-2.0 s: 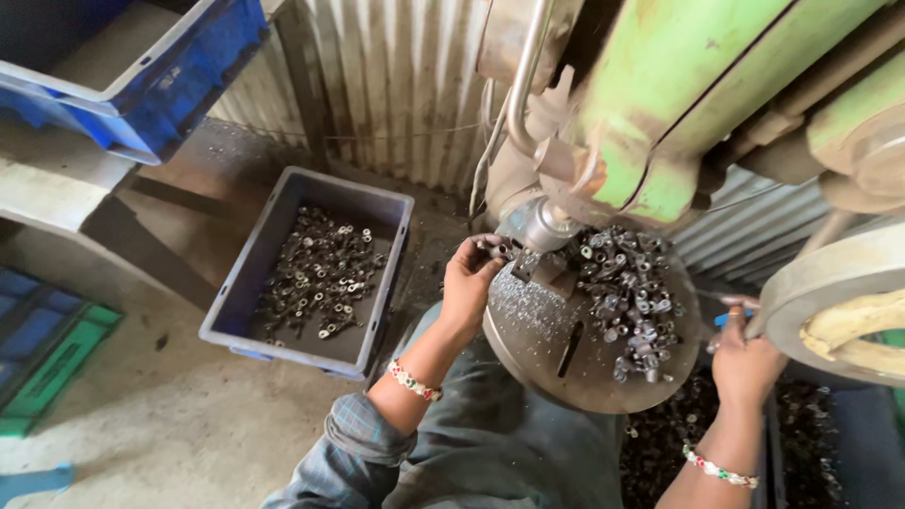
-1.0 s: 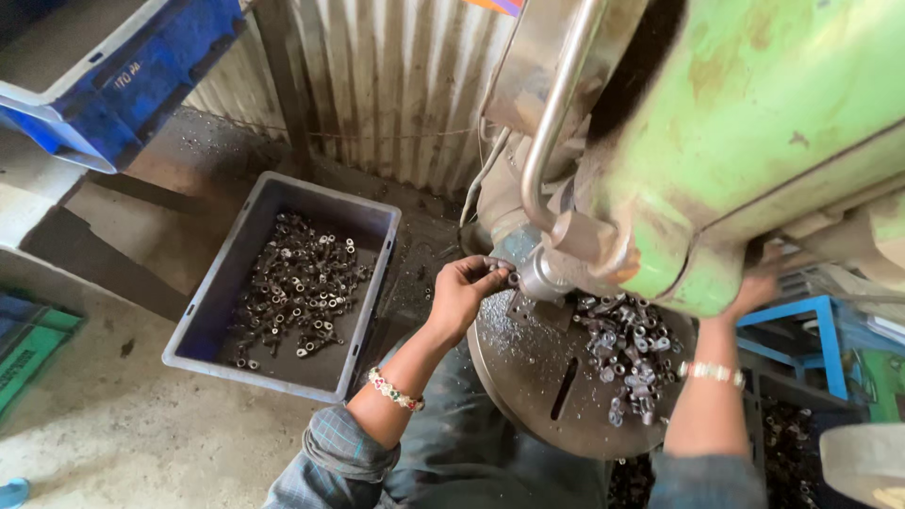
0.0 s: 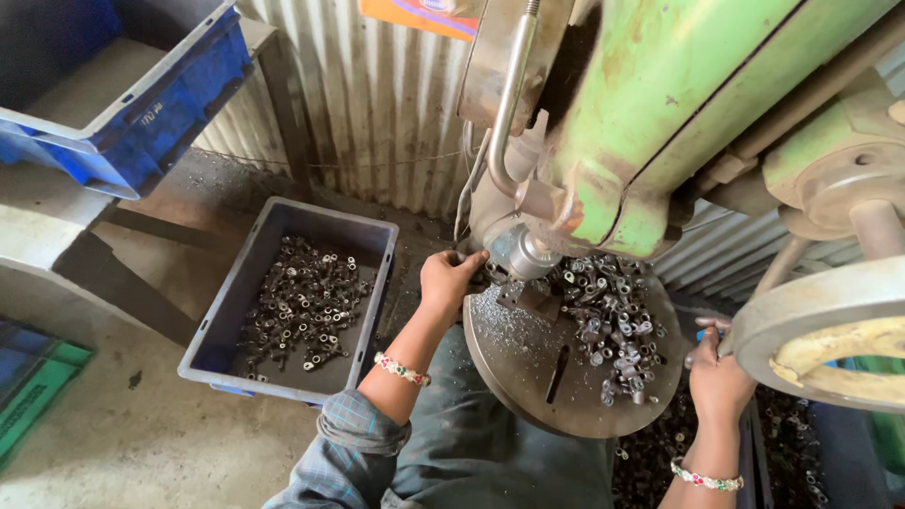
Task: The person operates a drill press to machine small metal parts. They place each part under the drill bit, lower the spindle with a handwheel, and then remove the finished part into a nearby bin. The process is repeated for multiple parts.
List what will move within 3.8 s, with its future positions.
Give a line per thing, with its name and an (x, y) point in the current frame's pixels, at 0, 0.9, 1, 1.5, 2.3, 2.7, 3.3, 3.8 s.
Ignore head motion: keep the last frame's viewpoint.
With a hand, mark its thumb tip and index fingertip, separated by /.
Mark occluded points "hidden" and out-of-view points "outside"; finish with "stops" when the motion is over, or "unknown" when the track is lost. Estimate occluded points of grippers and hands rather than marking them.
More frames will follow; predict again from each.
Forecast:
steel drill press feed lever: (771, 280) (776, 303) (771, 281) (750, 280) (742, 321) (737, 345) (771, 314) (778, 300)
cream spoked handwheel: (837, 339) (864, 473) (858, 466) (856, 407) (853, 317) (787, 325) (811, 353) (864, 379)
small metal eyelet part: hidden hidden hidden hidden hidden (573, 341) (495, 316) (494, 279)
left hand: (483, 255)/(474, 270) (496, 275)/(491, 288) (495, 274)/(490, 286) (475, 251)/(473, 266) (588, 382)/(583, 368) (588, 373)/(586, 358) (511, 323)/(502, 318) (491, 283)/(488, 276)
right hand: (708, 331)/(702, 325) (713, 312)/(709, 313) (704, 278)/(702, 277) (712, 284)/(702, 277) (702, 340)/(722, 326) (704, 335)/(722, 331) (712, 337)/(733, 334) (709, 329)/(732, 325)

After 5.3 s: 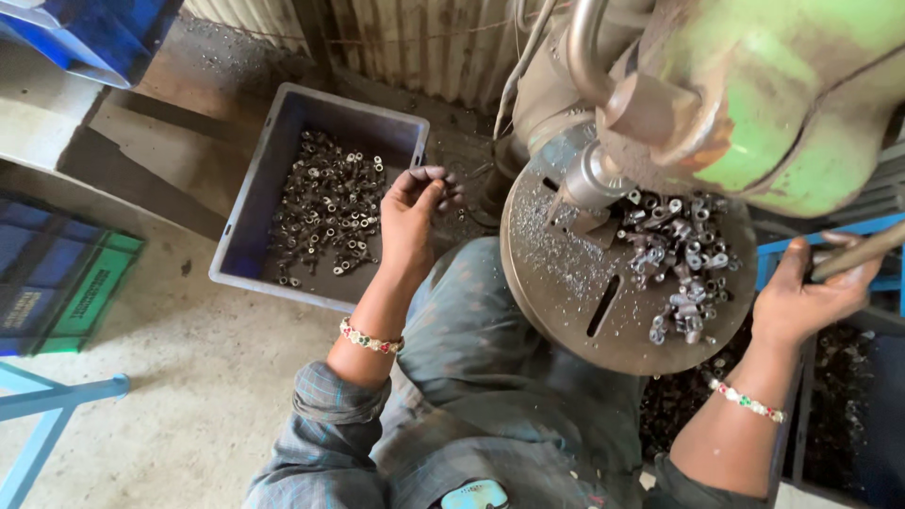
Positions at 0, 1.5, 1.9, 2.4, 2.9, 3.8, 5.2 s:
steel drill press feed lever: (858, 253) outside outside hidden hidden outside hidden
small metal eyelet part: hidden (534, 195) (544, 193) (557, 196) (551, 188) (544, 184) hidden
left hand: (440, 181)/(442, 173) (525, 195)/(530, 185) (534, 196)/(537, 184) (552, 193)/(564, 190) (551, 186)/(556, 180) (550, 172)/(549, 189) (641, 364)/(641, 345)
right hand: (794, 256)/(828, 242) (793, 238)/(824, 237) (798, 241)/(832, 240) (816, 249)/(848, 229) (820, 65)/(839, 50) (814, 242)/(817, 237) (752, 282)/(798, 270)

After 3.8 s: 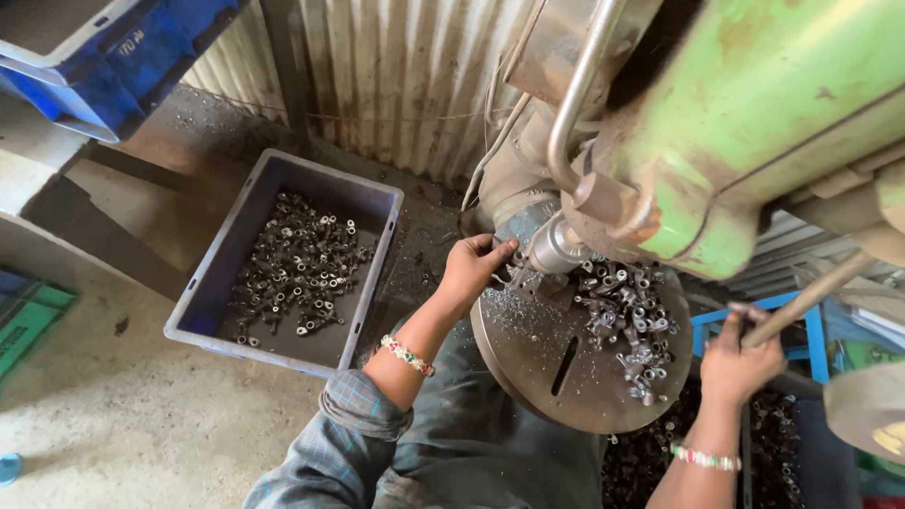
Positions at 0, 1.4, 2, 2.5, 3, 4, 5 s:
steel drill press feed lever: (806, 298) hidden hidden hidden (802, 308) (800, 216) (790, 269)
cream spoked handwheel: (870, 410) (859, 342) (845, 316) outside outside (883, 419) (877, 437)
small metal eyelet part: hidden hidden hidden (576, 342) (492, 257) (509, 255) (507, 257)
left hand: (514, 244)/(513, 259) (600, 425)/(599, 406) (589, 402)/(610, 386) (561, 358)/(568, 346) (487, 251)/(482, 244) (509, 245)/(511, 244) (511, 244)/(504, 258)
right hand: (734, 313)/(736, 309) (689, 348)/(725, 337) (684, 340)/(746, 326) (702, 337)/(735, 328) (713, 336)/(740, 338) (739, 188)/(742, 181) (728, 254)/(726, 246)

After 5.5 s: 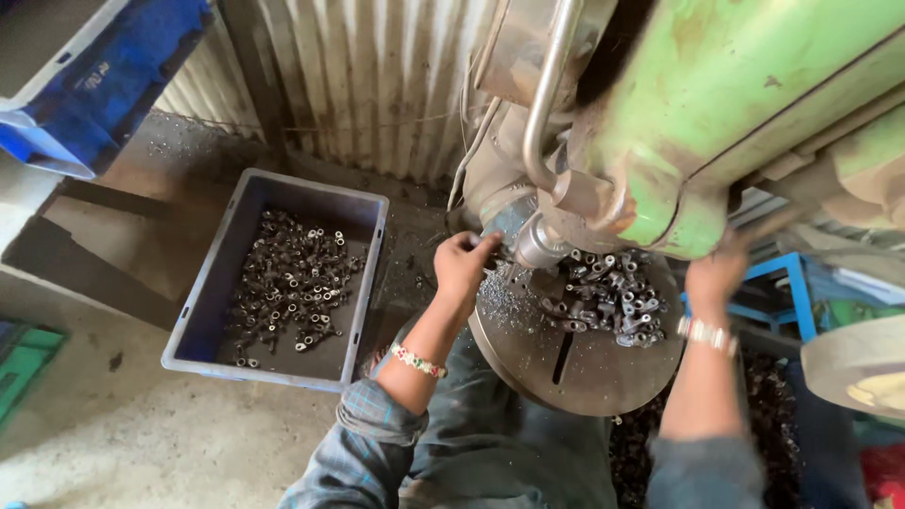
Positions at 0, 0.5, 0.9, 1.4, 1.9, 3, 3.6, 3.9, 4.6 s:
steel drill press feed lever: (771, 223) (752, 300) (733, 309) (749, 305) (794, 273) (774, 223) (741, 324) (785, 256) (777, 281)
cream spoked handwheel: (863, 368) hidden hidden hidden (875, 346) (871, 285) (853, 275) (851, 303) (822, 290)
small metal eyelet part: hidden hidden hidden (490, 296) (496, 249) (503, 239) (480, 244) (481, 243) (505, 252)
left hand: (499, 233)/(491, 249) (462, 293)/(465, 284) (551, 317)/(550, 302) (502, 309)/(484, 295) (493, 251)/(494, 241) (503, 234)/(505, 229) (479, 230)/(476, 244) (485, 230)/(475, 242) (505, 238)/(504, 256)
right hand: (708, 217)/(696, 217) (704, 311)/(723, 303) (702, 306)/(717, 298) (707, 308)/(728, 300) (715, 304)/(739, 302) (712, 223)/(711, 219) (717, 313)/(716, 306) (719, 317)/(716, 309) (702, 154)/(702, 151)

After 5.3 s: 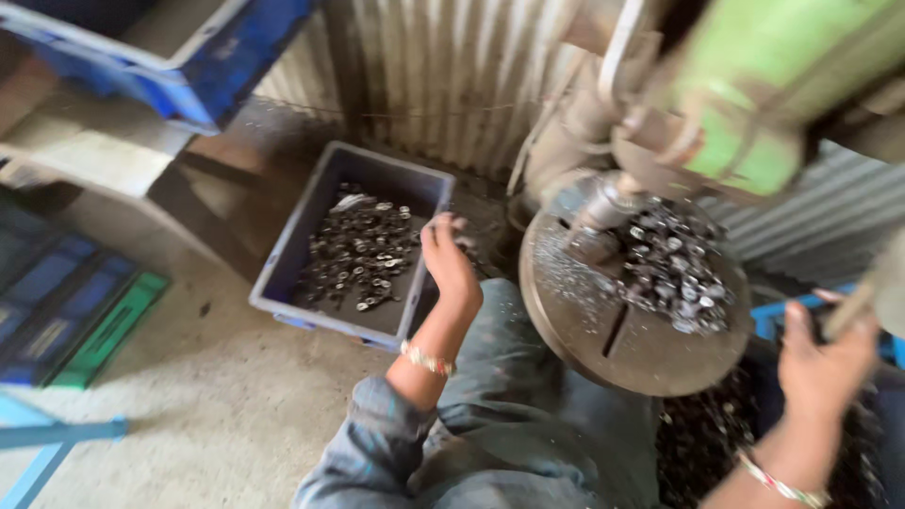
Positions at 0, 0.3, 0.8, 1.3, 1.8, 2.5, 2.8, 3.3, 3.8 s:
steel drill press feed lever: (853, 305) (819, 316) (820, 301) (866, 272) (867, 269) (857, 215) (864, 180) (868, 253) (863, 242)
cream spoked handwheel: (891, 283) outside outside (904, 340) outside outside outside outside outside
small metal eyelet part: hidden hidden (584, 272) (533, 268) (543, 223) (558, 233) (558, 226) (543, 220) (559, 231)
left hand: (445, 215)/(459, 216) (612, 312)/(629, 291) (593, 306)/(592, 300) (552, 276)/(532, 265) (558, 220)/(546, 221) (555, 232)/(556, 227) (558, 226)/(558, 222) (547, 214)/(535, 228) (560, 222)/(555, 231)
right hand: (795, 317)/(824, 313) (780, 298)/(807, 295) (776, 305)/(800, 296) (779, 299)/(812, 298) (773, 295)/(808, 292) (793, 191)/(802, 174) (814, 159)/(818, 147) (789, 292)/(785, 287) (797, 242)/(793, 236)

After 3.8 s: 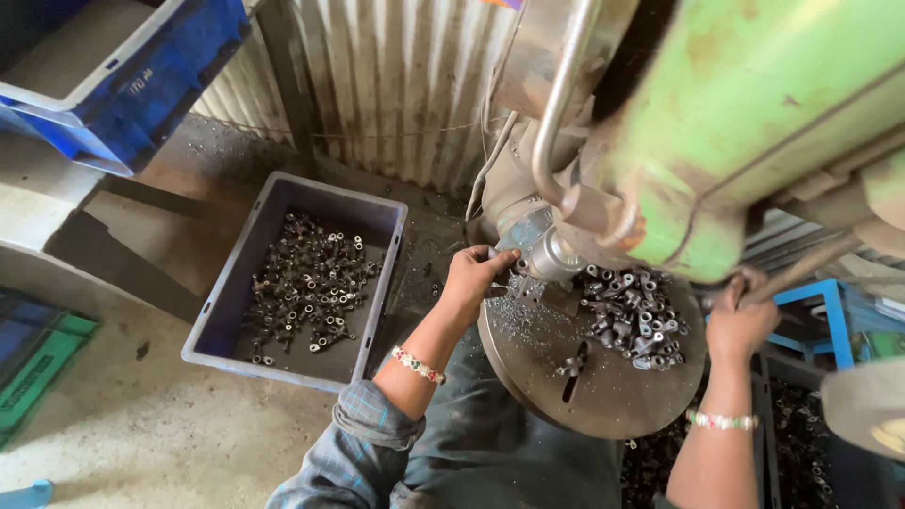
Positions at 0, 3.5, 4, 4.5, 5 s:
cream spoked handwheel: (867, 410) hidden hidden hidden (743, 308)

